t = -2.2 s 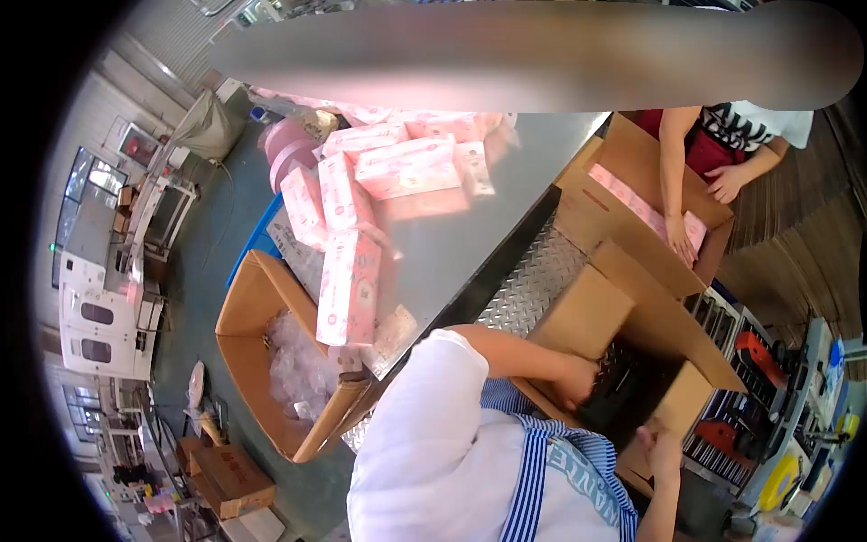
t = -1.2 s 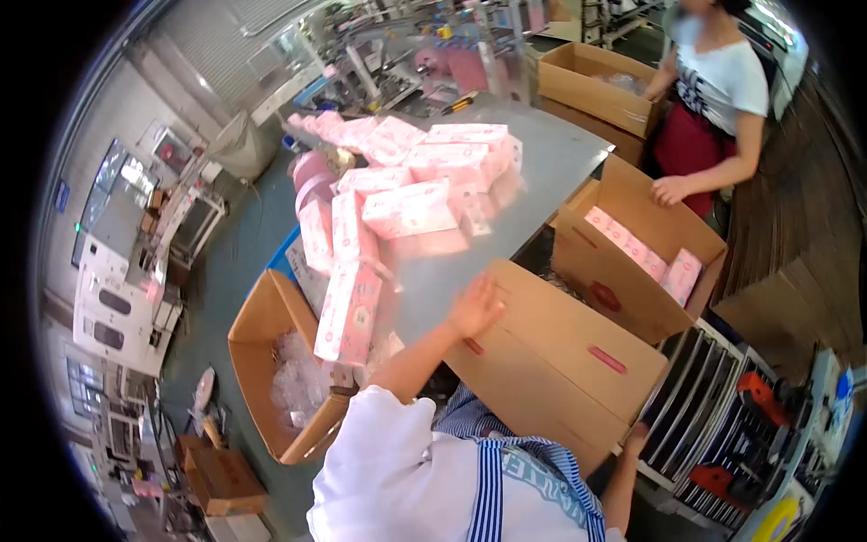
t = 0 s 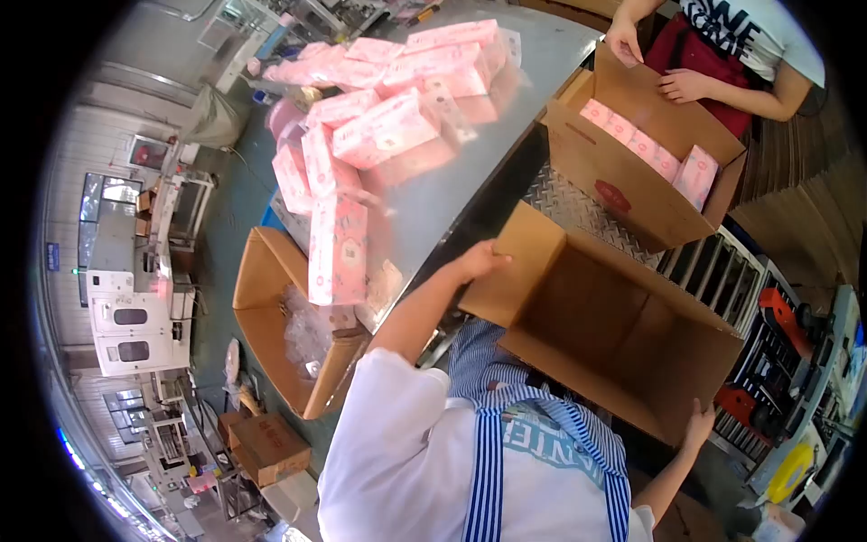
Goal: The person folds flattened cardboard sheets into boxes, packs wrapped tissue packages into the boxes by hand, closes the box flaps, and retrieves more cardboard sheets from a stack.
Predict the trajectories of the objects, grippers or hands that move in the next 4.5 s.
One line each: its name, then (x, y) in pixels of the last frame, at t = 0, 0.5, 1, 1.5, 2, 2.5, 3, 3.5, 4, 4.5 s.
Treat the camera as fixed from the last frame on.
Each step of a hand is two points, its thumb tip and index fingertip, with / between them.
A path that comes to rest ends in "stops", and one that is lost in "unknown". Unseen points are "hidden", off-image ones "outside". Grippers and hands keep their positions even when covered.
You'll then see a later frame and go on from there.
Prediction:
brown cardboard box: (603, 325) (575, 282) stops
pink tissue pack: (339, 249) (339, 249) (320, 257) (306, 248) (307, 248) (326, 261) (325, 236) (288, 231) (514, 239) (532, 241)
pink tissue pack: (327, 163) (327, 163) (315, 165) (323, 199) (316, 215) (334, 222) (341, 212) (307, 213) (554, 254) (572, 252)
pink tissue pack: (386, 130) (386, 130) (386, 130) (375, 145) (371, 192) (373, 198) (393, 196) (377, 208) (595, 276) (594, 276)
pink tissue pack: (341, 108) (341, 108) (341, 108) (341, 108) (340, 133) (373, 157) (412, 159) (425, 178) (627, 278) (625, 280)
pink tissue pack: (349, 75) (349, 75) (349, 75) (349, 75) (349, 75) (359, 122) (409, 131) (455, 149) (670, 293) (661, 287)
left hand: (510, 261)/(511, 252) (399, 222)/(392, 206) (326, 265)/(298, 263) (313, 190)/(297, 181) (296, 220)/(280, 216) (312, 255)/(327, 261) (312, 228)/(332, 233) (305, 215)/(333, 220) (521, 197)/(527, 217) (550, 261)/(557, 239)
right hand: (693, 400)/(699, 397) (649, 336)/(670, 328) (340, 199)/(344, 192) (373, 154)/(367, 120) (358, 138)/(346, 107) (387, 126)/(396, 111) (437, 127)/(447, 147) (480, 119)/(482, 141) (680, 272)/(676, 260) (608, 287)/(612, 265)

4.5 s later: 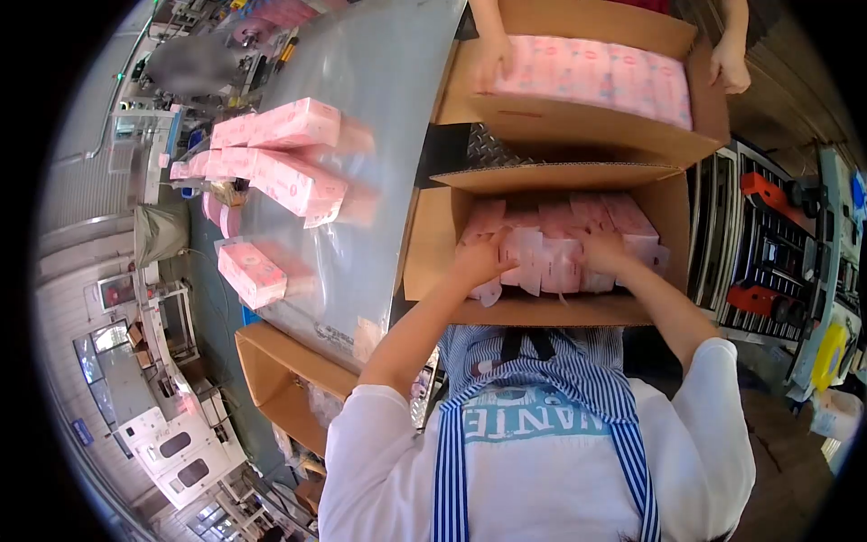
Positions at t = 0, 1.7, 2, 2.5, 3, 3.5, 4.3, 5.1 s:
pink tissue pack: (481, 244) (491, 261) stops
pink tissue pack: (522, 247) (464, 265) stops
pink tissue pack: (559, 247) (494, 265) stops
pink tissue pack: (593, 237) (526, 270) stops
pink tissue pack: (633, 237) (576, 262) stops
pink tissue pack: (298, 184) (348, 215) (363, 254) (517, 266) (463, 243) (417, 270) (439, 256) (439, 256)
small clear plastic packet: hidden hidden hidden hidden (329, 378) (316, 352) (481, 271) (558, 280)
left hand: (506, 258)/(504, 231) (370, 222)/(363, 215) (331, 308)/(321, 297) (345, 390)/(332, 395) (329, 372)/(328, 376) (303, 355)/(299, 350) (474, 272)/(477, 266) (363, 310)/(350, 296)
right hand: (577, 257)/(573, 231) (594, 305)/(593, 298) (366, 279)/(335, 244) (501, 286)/(529, 256) (437, 272)/(447, 259) (368, 316)/(364, 303) (486, 269)/(485, 266) (554, 288)/(552, 285)

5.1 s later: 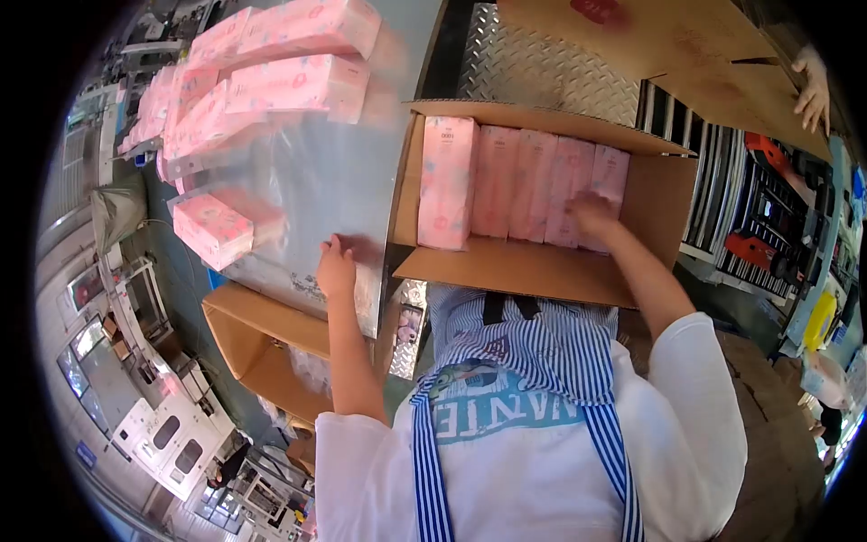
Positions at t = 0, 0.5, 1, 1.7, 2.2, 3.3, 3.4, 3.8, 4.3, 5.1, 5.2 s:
brown cardboard box: (542, 203) (542, 203) (542, 203) (542, 203) (542, 203) (542, 203) (542, 203) (542, 203) (542, 203) (615, 209) (621, 212)
pink tissue pack: (213, 230) (213, 230) (213, 230) (213, 230) (255, 284) (241, 310) (246, 294) (486, 191) (501, 194) (588, 217) (588, 217)
pink tissue pack: (312, 30) (312, 30) (320, 28) (273, 193) (273, 193) (395, 203) (458, 196) (593, 196) (588, 187) stops
pink tissue pack: (298, 88) (298, 88) (298, 88) (260, 245) (258, 249) (334, 244) (366, 226) (544, 190) (545, 179) stops
pink tissue pack: (201, 119) (201, 119) (201, 119) (198, 146) (262, 149) (394, 188) (500, 204) (647, 228) (631, 208) (731, 260) (731, 260)
left hand: (351, 252)/(333, 238) (351, 251)/(334, 238) (329, 219)/(326, 216) (227, 251)/(218, 257) (249, 289)/(226, 296) (265, 264)/(275, 242) (287, 243)/(301, 220) (479, 183)/(494, 180) (500, 181)/(511, 154) (464, 187)/(446, 166) (454, 185)/(431, 167)
right hand: (572, 219)/(567, 216) (565, 244)/(566, 241) (325, 2)/outside (212, 146)/(189, 136) (283, 158)/(244, 125) (419, 139)/(419, 120) (557, 159)/(547, 131) (673, 232)/(659, 220) (613, 204)/(618, 187) (712, 251)/(721, 238) (711, 250)/(717, 239)

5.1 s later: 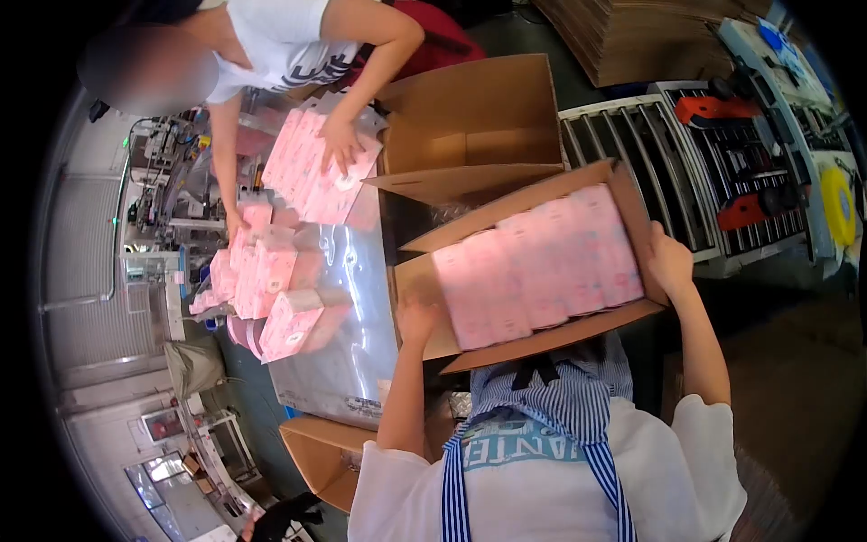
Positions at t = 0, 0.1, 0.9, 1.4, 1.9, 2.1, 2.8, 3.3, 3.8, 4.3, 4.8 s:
brown cardboard box: (531, 268) (539, 267) (526, 257) (567, 237) (698, 141) (704, 131) (738, 126) (752, 125) (782, 143) hidden hidden
left hand: (432, 302)/(416, 292) (427, 303)/(409, 296) (488, 303)/(471, 279) (492, 277)/(493, 284) (616, 178)/(595, 176) (621, 154)/(599, 148) (688, 139)/(656, 132) (647, 198)/(627, 183) (529, 298)/(531, 294) (673, 297)/(671, 296) (673, 317)/(669, 318)
right hand: (646, 246)/(650, 228) (647, 245)/(650, 232) (584, 206)/(585, 197) (647, 204)/(661, 197) (723, 124)/(729, 121) (728, 124)/(730, 112) (718, 156)/(725, 137) (729, 169)/(738, 145) (792, 223)/(798, 210) unknown

